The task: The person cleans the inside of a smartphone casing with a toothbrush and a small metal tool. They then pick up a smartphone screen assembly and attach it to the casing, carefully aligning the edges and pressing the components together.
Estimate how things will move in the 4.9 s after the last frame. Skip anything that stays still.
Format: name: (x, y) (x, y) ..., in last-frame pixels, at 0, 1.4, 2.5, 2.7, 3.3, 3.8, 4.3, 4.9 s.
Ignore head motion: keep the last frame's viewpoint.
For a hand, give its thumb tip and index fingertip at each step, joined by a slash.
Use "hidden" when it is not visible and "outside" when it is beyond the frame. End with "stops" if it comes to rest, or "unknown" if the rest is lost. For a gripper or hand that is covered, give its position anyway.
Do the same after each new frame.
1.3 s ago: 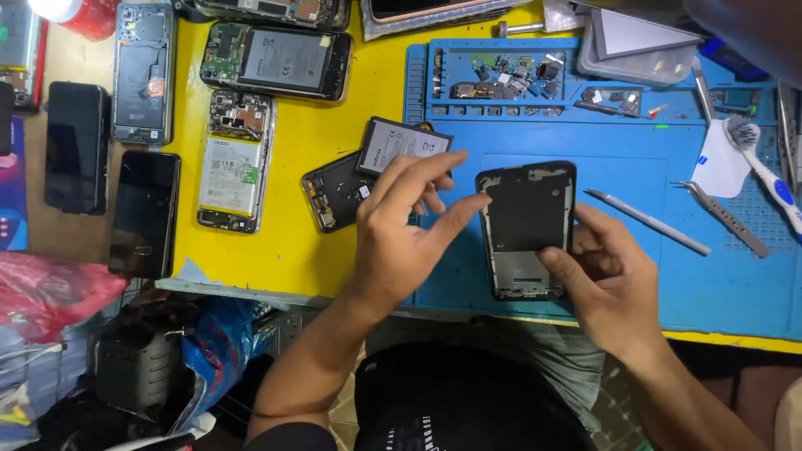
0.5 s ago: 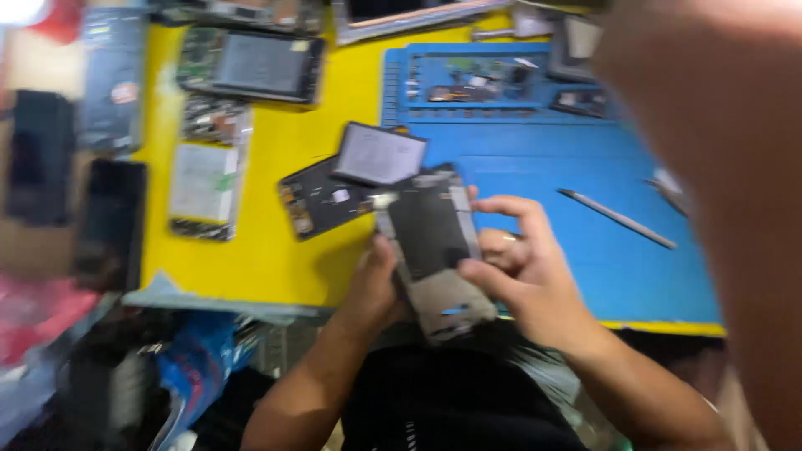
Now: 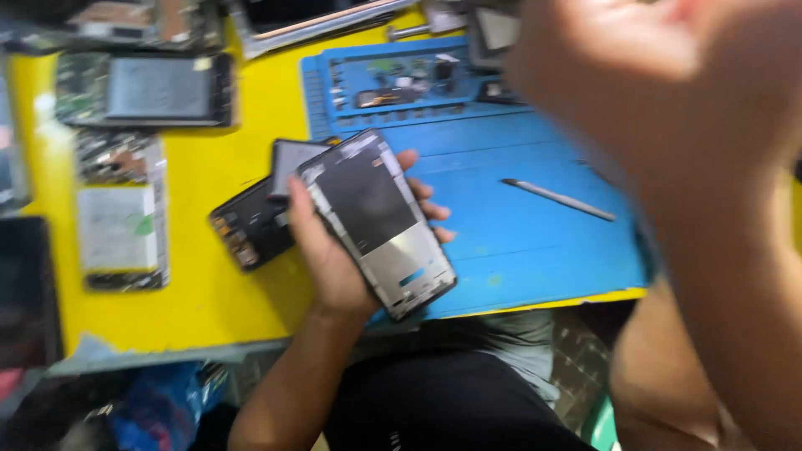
black and silver phone casing: (376, 224) (376, 300) (389, 318) (372, 300) (312, 246) (337, 286) (326, 296) (319, 246)
white and blue toothbrush: hidden (519, 208) (440, 307) (476, 263) (512, 274) (497, 281) (446, 297) (595, 214)
left hand: (289, 181)/(411, 161) (339, 227)/(421, 236) (325, 285)/(411, 265) (295, 269)/(394, 237) (185, 243)/(333, 170) (228, 355)/(358, 216) (241, 391)/(343, 227) (221, 250)/(336, 172)

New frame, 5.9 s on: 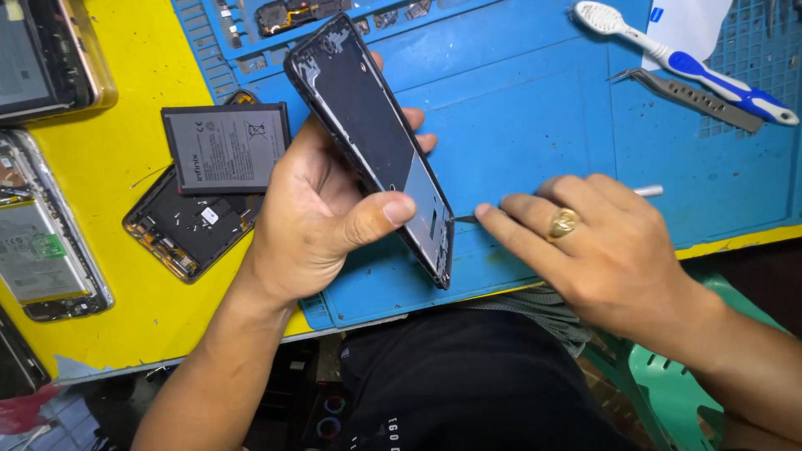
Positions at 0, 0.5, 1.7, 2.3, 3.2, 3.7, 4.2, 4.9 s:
black and silver phone casing: (380, 153) (377, 150) (429, 332) (418, 327) (452, 350) (334, 304) (379, 177) (331, 240)
white and blue toothbrush: (685, 65) (685, 65) (685, 65) (685, 65) (685, 65) (685, 65) (680, 66) (499, 372)
silver craft knife: (558, 205) (552, 207) (554, 240) (554, 241) (562, 276) (607, 189) (594, 220) (594, 220)
left hand: (406, 206)/(374, 78) (411, 209)/(374, 80) (473, 375)/(416, 291) (469, 351)/(400, 297) (465, 378)/(471, 437) (385, 371)/(288, 191) (280, 203)/(416, 98) (306, 350)/(297, 144)
right hand: (521, 221)/(488, 205) (510, 230)/(480, 200) (486, 255)/(480, 227) (488, 257)/(479, 229) (491, 295)/(485, 260) (542, 179)/(530, 161) (725, 86)/(714, 54) (441, 339)/(453, 324)

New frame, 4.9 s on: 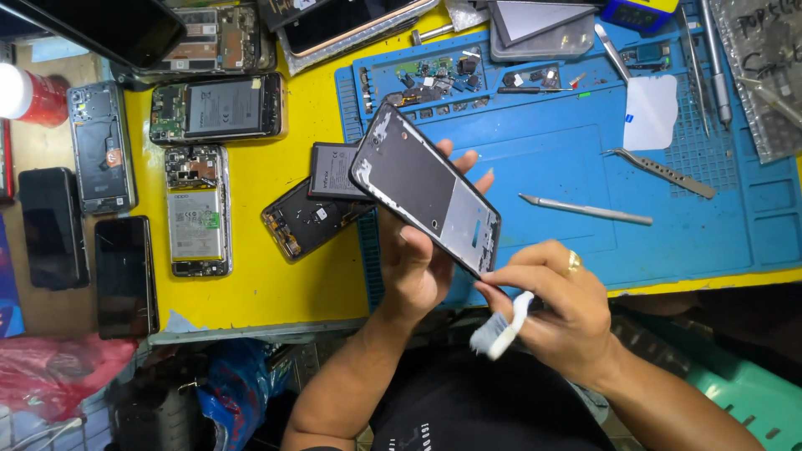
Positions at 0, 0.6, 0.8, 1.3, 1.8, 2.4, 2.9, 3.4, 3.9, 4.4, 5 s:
black and silver phone casing: (429, 190) (417, 186) (420, 192) (384, 180) (414, 195) (460, 278) (468, 282) (490, 313) (494, 326) (484, 333) (433, 231)
white and blue toothbrush: (520, 311) (502, 324) (489, 285) (506, 296) (563, 252) (612, 188) (528, 303) (523, 262) (538, 265) (595, 223) (607, 172)
left hand: (412, 238)/(413, 146) (367, 210)/(436, 143) (374, 222)/(446, 151) (331, 202)/(394, 132) (359, 199)/(435, 151) (407, 253)/(493, 242) (417, 256)/(500, 251) (462, 295)/(516, 289) (469, 303)/(530, 308) (438, 271)/(515, 277) (469, 290)/(443, 180)
right hand: (479, 291)/(489, 274) (507, 329)/(485, 284) (503, 306)/(488, 266) (534, 319)/(512, 287) (589, 271)/(556, 247) (633, 208)/(618, 182) (588, 300)/(529, 293) (536, 258)/(521, 226) (539, 255)/(546, 228) (538, 261)/(518, 238) (592, 186)/(592, 158)

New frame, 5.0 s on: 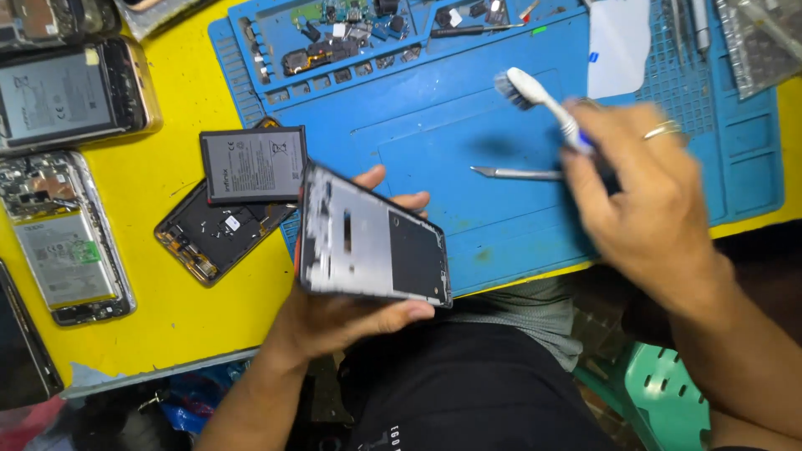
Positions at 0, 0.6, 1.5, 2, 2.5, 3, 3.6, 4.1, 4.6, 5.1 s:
black and silver phone casing: (372, 244) (373, 178) (370, 176) (367, 186) (365, 261) (398, 304) (406, 320) (422, 317) (422, 319) (420, 327)
white and blue toothbrush: (576, 135) (574, 114) stops
silver craft knife: (541, 175) (540, 209) (522, 211) (526, 216) (527, 226) (526, 236) (534, 245) (527, 240) (527, 237) (528, 248)
left hand: (426, 314)/(377, 174) (412, 246)/(390, 138) (413, 255)/(388, 142) (415, 273)/(391, 148) (429, 329)/(418, 215) (455, 334)/(410, 244) (464, 341)/(417, 255) (472, 334)/(429, 252) stops
right hand: (560, 154)/(559, 121) (517, 214)/(483, 199) (490, 237)/(463, 217) (477, 234)/(463, 221) (479, 243)/(464, 227) (481, 256)/(463, 234) (477, 267)/(471, 245) (475, 264)/(464, 242) (477, 260)/(465, 240) (481, 267)/(465, 250)

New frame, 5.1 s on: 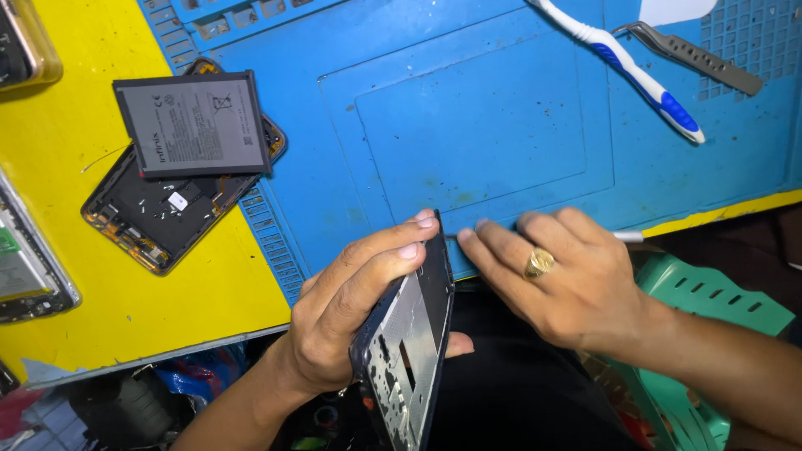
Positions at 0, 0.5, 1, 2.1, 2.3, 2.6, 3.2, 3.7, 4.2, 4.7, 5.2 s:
black and silver phone casing: (409, 338) (405, 339) (391, 319) (415, 332) (398, 327) (405, 328) (439, 344) (281, 292) (219, 143) (172, 173) (328, 204)
white and blue toothbrush: (612, 56) (612, 56) (612, 56) (612, 56) (612, 56) (612, 56) (612, 56) (612, 56) (531, 186) (449, 281) (495, 208)
silver craft knife: (544, 236) (548, 236) (543, 230) (541, 239) (541, 240) (538, 240) (548, 287) (706, 66) (686, 57) stops
left hand: (471, 347)/(415, 252) (470, 345)/(413, 253) (450, 316)/(391, 260) (455, 326)/(401, 351) (450, 327)/(380, 327) (452, 326)/(386, 335) (451, 372)/(445, 372) (354, 381)/(272, 183) (149, 210)/(296, 88) (92, 240)/(250, 101) (232, 209)/(401, 157)
right hand: (484, 258)/(464, 234) (481, 259)/(465, 233) (481, 258)/(465, 236) (484, 257)/(463, 235) (480, 259)/(465, 237) (484, 258)/(462, 236) (497, 314)/(469, 276) (671, 33)/(651, 18) (541, 208)/(533, 166) (485, 294)/(441, 271) (563, 223)/(485, 219)

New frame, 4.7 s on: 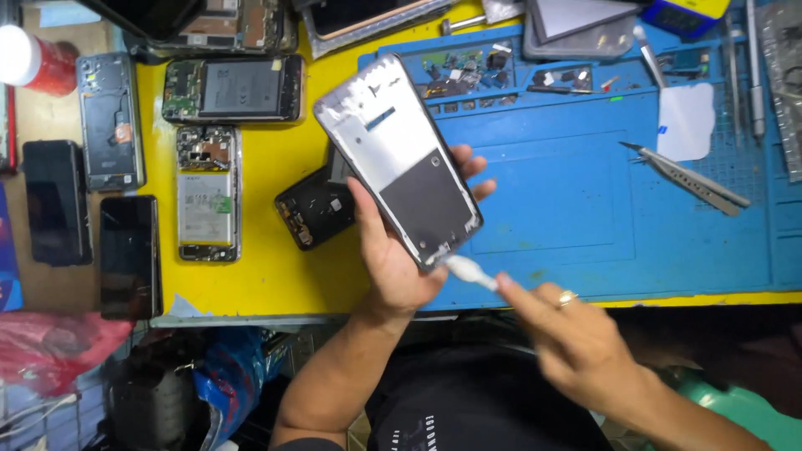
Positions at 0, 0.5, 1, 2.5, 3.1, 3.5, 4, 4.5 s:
black and silver phone casing: (399, 162) (457, 203) (521, 244) (495, 226) stops
white and blue toothbrush: (508, 289) (547, 247) (674, 131) stops
black screen assembly with flex cable: hidden hidden hidden outside outside outside outside (552, 89)
left hand: (346, 185)/(446, 138) (406, 193)/(503, 187) (510, 289)/(494, 207) (539, 177)/(517, 183) (531, 149)/(510, 156) (481, 103)/(468, 114) (485, 106)/(472, 116) (487, 88)/(490, 56)
right hand: (531, 309)/(506, 274) (594, 271)/(541, 247) (684, 139)/(682, 121) unknown

